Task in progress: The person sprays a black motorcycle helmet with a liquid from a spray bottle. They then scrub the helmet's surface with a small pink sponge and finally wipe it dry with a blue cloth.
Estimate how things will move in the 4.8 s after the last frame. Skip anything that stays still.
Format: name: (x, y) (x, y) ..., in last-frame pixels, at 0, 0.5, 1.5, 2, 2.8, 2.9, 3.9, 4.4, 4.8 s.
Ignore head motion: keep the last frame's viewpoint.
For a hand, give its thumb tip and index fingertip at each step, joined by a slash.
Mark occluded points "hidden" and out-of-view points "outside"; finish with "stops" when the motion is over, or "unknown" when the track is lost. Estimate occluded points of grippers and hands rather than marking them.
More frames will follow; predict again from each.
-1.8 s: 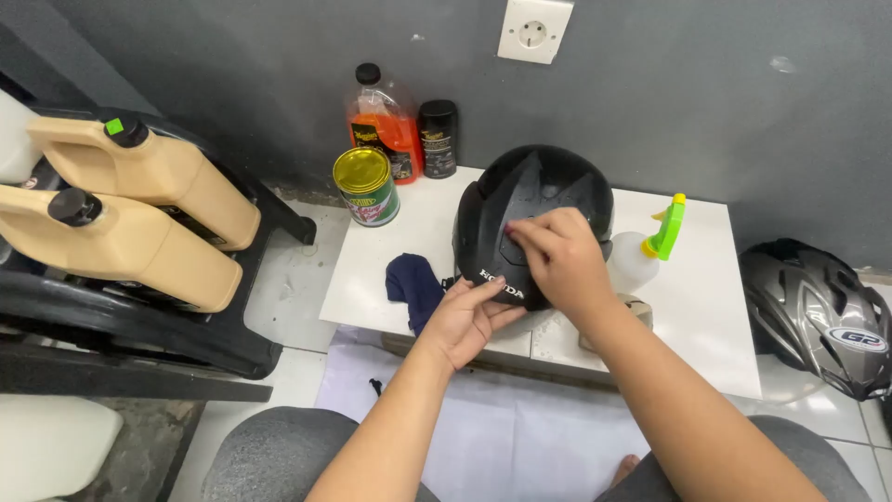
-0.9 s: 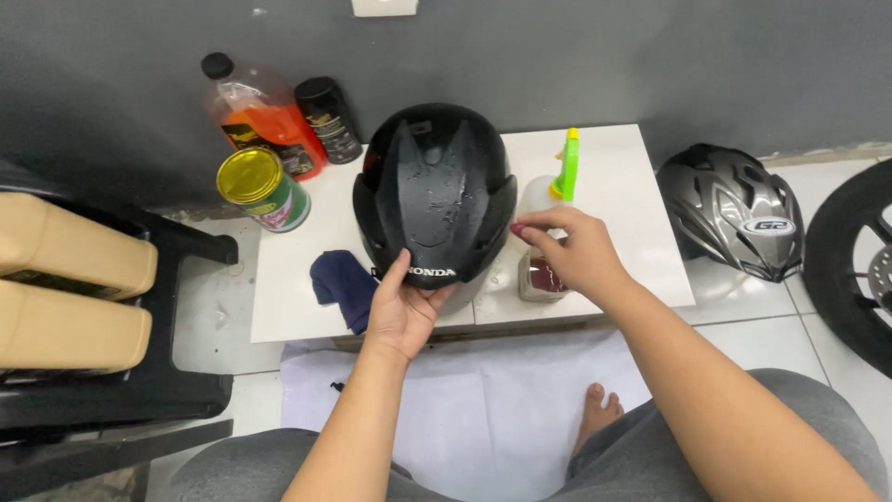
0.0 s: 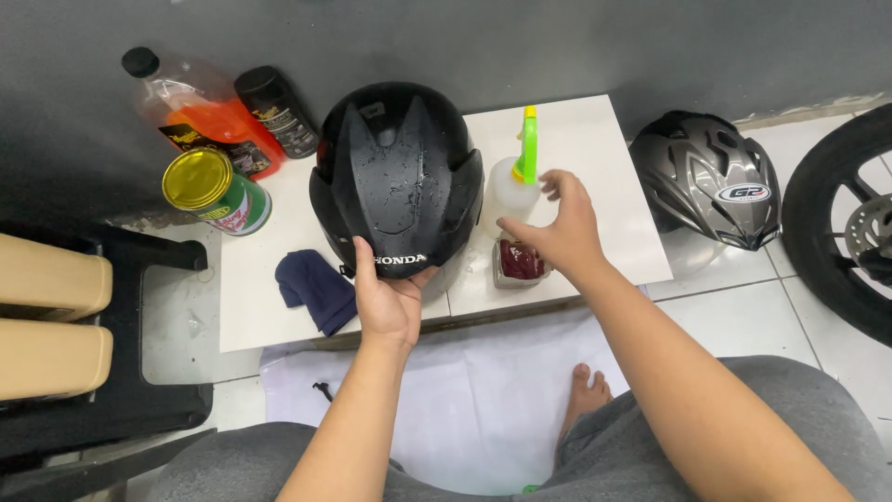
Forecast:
black Honda motorcycle helmet: (396, 180) (401, 169) (388, 167) (388, 169) (387, 169) (392, 171) (407, 170) (415, 167) (398, 174)
spray bottle with green trigger: (514, 183) (514, 176) (500, 305) (484, 327) (448, 337) (456, 339) (475, 333) (461, 369) (462, 347)
left hand: (354, 231)/(386, 223) (383, 224)/(430, 228) (368, 215)/(408, 232) (368, 213)/(407, 230) (352, 226)/(365, 232) (362, 228)/(375, 235) (417, 238)/(416, 249) (393, 232)/(426, 242) (357, 232)/(396, 231)
right hand: (505, 222)/(542, 182) (504, 155)/(514, 127) (462, 238)/(463, 235) (430, 270)/(438, 267) (405, 285)/(416, 279) (411, 282)/(421, 277) (429, 283)/(437, 275) (398, 326)/(409, 320) (427, 297)/(436, 295)

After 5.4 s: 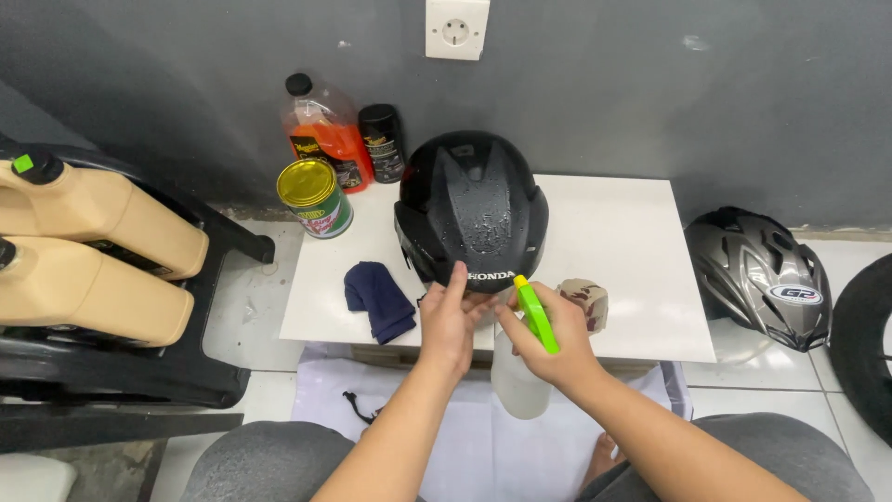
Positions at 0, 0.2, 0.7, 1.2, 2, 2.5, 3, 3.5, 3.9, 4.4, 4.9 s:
spray bottle with green trigger: (524, 363) (527, 358) (542, 314) (562, 245) (570, 231) stops
small pink sponge: hidden hidden hidden (583, 303) (583, 303) hidden hidden hidden hidden hidden (556, 300)
left hand: (463, 258)/(470, 269) (426, 248)/(436, 257) (408, 249)/(421, 258) (410, 248)/(423, 255) (410, 258)/(424, 264) (408, 258)/(424, 263) (409, 257)/(432, 265) (409, 257)/(435, 269) (409, 256)/(437, 269) stops
right hand: (500, 312)/(506, 310) (509, 303)/(514, 299) (551, 251)/(553, 249) (571, 188)/(582, 187) (577, 260)/(600, 252) (570, 314)/(570, 302) (579, 313)/(577, 303) (574, 318)/(575, 313) (572, 320)/(572, 315) (564, 322)/(565, 318) (561, 325)/(552, 307)

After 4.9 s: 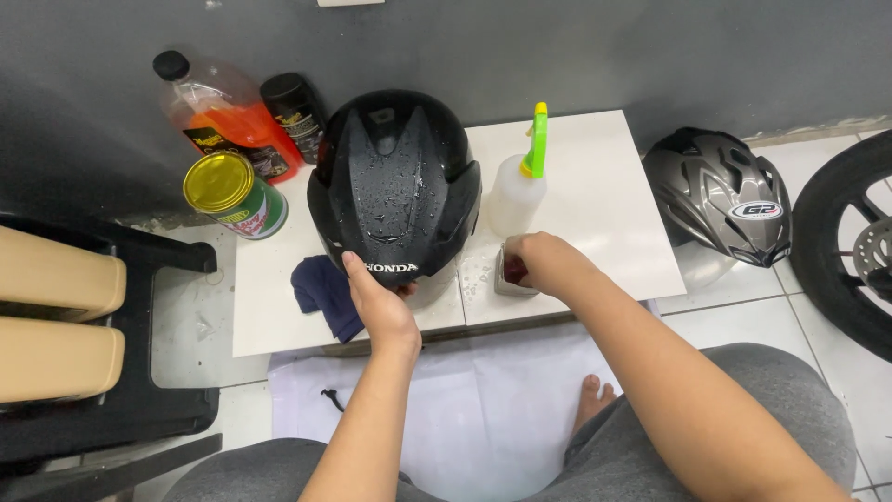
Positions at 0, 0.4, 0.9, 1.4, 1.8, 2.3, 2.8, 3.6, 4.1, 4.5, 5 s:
small pink sponge: (514, 265) hidden hidden hidden hidden hidden (490, 239) (415, 212) (415, 207) (412, 217) (406, 218)
left hand: (343, 252)/(382, 260) (343, 252)/(383, 260) (344, 250)/(384, 261) (343, 250)/(384, 258) (342, 250)/(385, 259) (342, 250)/(388, 262) (350, 234)/(379, 235) (352, 236)/(374, 239) (331, 246)/(353, 248) (333, 245)/(352, 248) (336, 244)/(340, 250)
right hand: (525, 288)/(513, 270) (520, 286)/(521, 277) (514, 289)/(518, 280) (521, 274)/(521, 269) (521, 272)/(519, 269) (520, 278)/(518, 264) (488, 251)/(488, 224) (418, 219)/(409, 190) (418, 219)/(415, 190) (412, 227)/(410, 201) (407, 227)/(405, 201)

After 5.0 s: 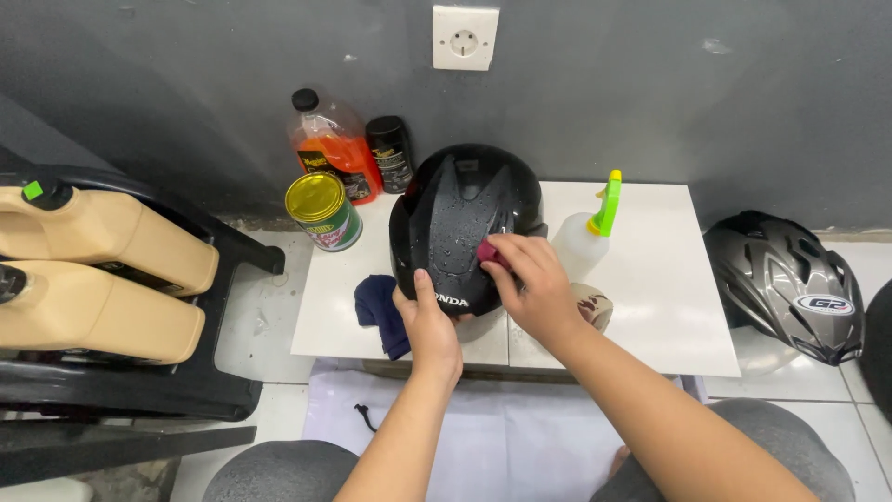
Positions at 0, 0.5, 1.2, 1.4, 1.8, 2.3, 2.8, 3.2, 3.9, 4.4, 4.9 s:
small pink sponge: (488, 252) (499, 225) (462, 245) (477, 230) (490, 213) (474, 239) (462, 209) (452, 197) (461, 185) (466, 248) (459, 271)
left hand: (417, 266)/(414, 272) (428, 266)/(428, 272) (445, 270)/(451, 269) (447, 275)/(454, 275) (448, 277)/(455, 275) (450, 278)/(456, 273) (447, 277)/(456, 272) (445, 282)/(456, 276) (442, 278)/(454, 277) (446, 272)/(453, 267) (448, 279)/(459, 276)
right hand: (482, 260)/(485, 238) (492, 233)/(499, 209) (463, 251)/(455, 229) (482, 238)/(475, 215) (490, 220)/(488, 199) (471, 246)/(467, 226) (458, 216)/(460, 198) (449, 201)/(450, 190) (454, 188)/(457, 184) (463, 256)/(458, 240) (465, 279)/(457, 262)

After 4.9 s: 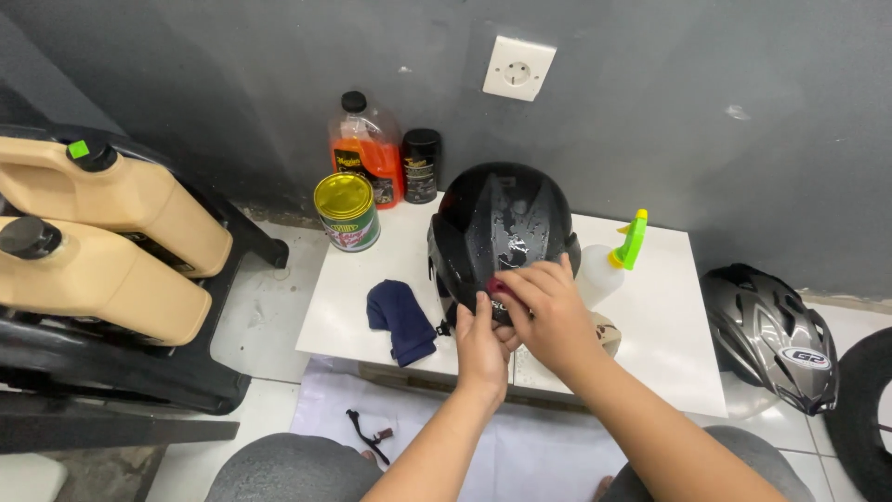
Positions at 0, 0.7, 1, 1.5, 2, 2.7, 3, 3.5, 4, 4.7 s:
small pink sponge: (496, 284) (492, 310) (519, 305) (508, 313) (526, 283) (501, 300) (525, 295) (504, 286) (527, 236) (525, 253)
left hand: (479, 292)/(488, 290) (471, 302)/(484, 303) (465, 291)/(482, 290) (457, 295)/(472, 295) (450, 293)/(469, 295) (429, 284)/(455, 284) (461, 281)/(477, 281) (444, 276)/(443, 272) (460, 259)/(440, 259) (436, 274)/(424, 270)
right hand: (501, 293)/(496, 276) (496, 320)/(493, 304) (523, 314)/(521, 296) (511, 322)/(507, 305) (525, 290)/(528, 274) (499, 307)/(500, 291) (524, 302)/(525, 287) (505, 291)/(505, 277) (526, 245)/(530, 232) (521, 260)/(527, 246)

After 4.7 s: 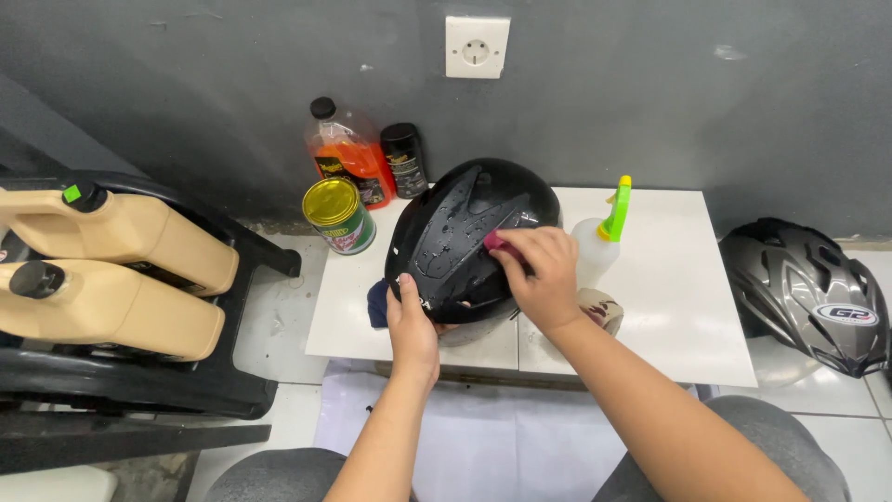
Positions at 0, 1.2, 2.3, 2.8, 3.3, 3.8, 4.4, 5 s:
small pink sponge: (495, 241) (513, 221) (475, 289) (456, 300) (485, 264) (498, 282) (496, 271) (488, 283)
left hand: (403, 273)/(399, 269) (407, 277)/(403, 272) (419, 272)/(423, 267) (419, 272)/(420, 267) (418, 271)/(422, 264) (431, 269)/(464, 265) (400, 292)/(418, 293) (394, 295)/(425, 298)
right hand: (492, 248)/(495, 233) (505, 224)/(511, 211) (477, 296)/(475, 282) (457, 308)/(454, 295) (486, 272)/(488, 259) (499, 290)/(499, 278) (500, 274)/(500, 264) (492, 293)/(489, 281)

